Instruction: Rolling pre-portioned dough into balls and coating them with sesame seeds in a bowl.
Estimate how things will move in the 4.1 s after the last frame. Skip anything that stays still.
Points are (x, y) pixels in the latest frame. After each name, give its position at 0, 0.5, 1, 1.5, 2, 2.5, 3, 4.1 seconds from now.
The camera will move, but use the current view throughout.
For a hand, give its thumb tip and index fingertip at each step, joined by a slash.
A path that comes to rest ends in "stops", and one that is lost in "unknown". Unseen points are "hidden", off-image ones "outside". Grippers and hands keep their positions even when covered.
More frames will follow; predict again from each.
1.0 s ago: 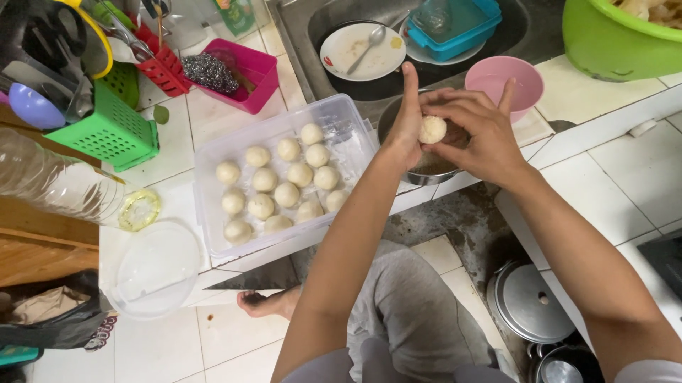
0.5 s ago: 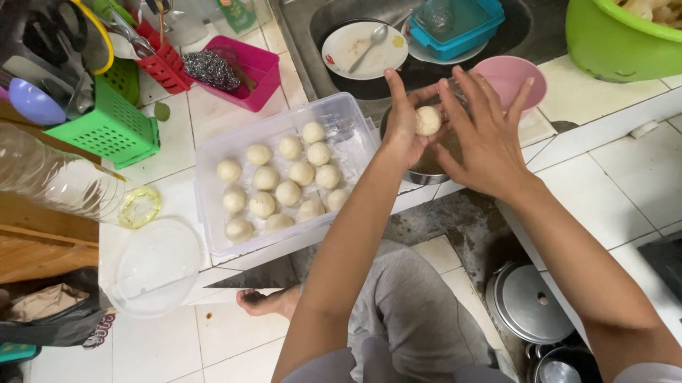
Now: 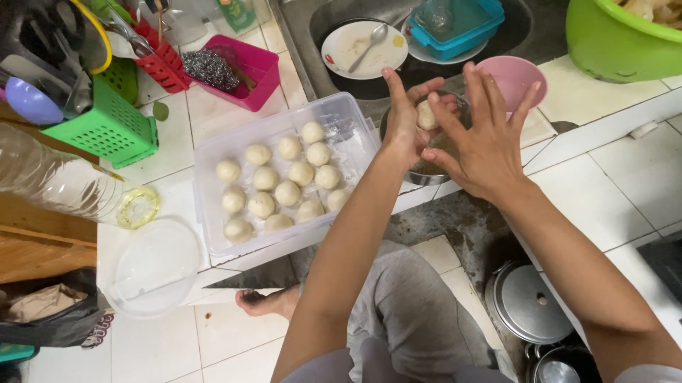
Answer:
pale dough ball: (428, 115) (432, 121) (435, 128) (437, 123) (443, 126) (439, 128) (442, 132) (412, 117)
left hand: (382, 70)/(443, 81) (393, 67)/(447, 83) (419, 65)/(465, 103) (401, 61)/(467, 89) (449, 65)/(470, 89) (406, 64)/(466, 82) (430, 63)/(474, 116) (356, 75)/(414, 72)
right hand: (423, 151)/(429, 94) (427, 145)/(431, 95) (430, 160)/(431, 103) (426, 143)/(428, 101) (428, 153)/(441, 88) (427, 148)/(434, 111) (426, 159)/(439, 105) (444, 129)/(435, 120)

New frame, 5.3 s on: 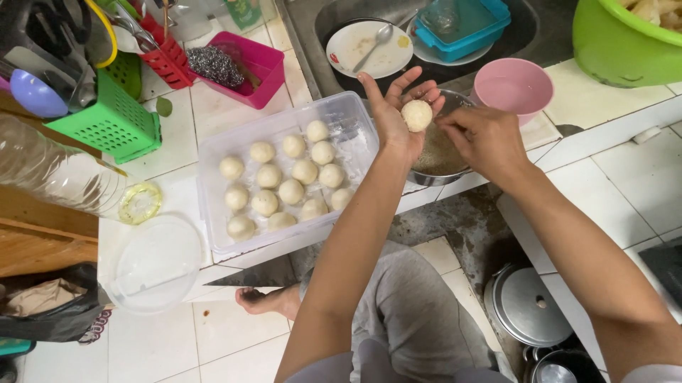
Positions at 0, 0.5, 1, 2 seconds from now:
pale dough ball: (417, 115) (418, 114) (427, 122) (489, 197)
left hand: (358, 75)/(418, 70) (360, 74)/(419, 70) (370, 76)/(435, 78) (443, 131)/(511, 146)
right hand: (440, 125)/(440, 124) (451, 136)/(450, 115) (428, 138)/(416, 110) (488, 238)/(484, 170)

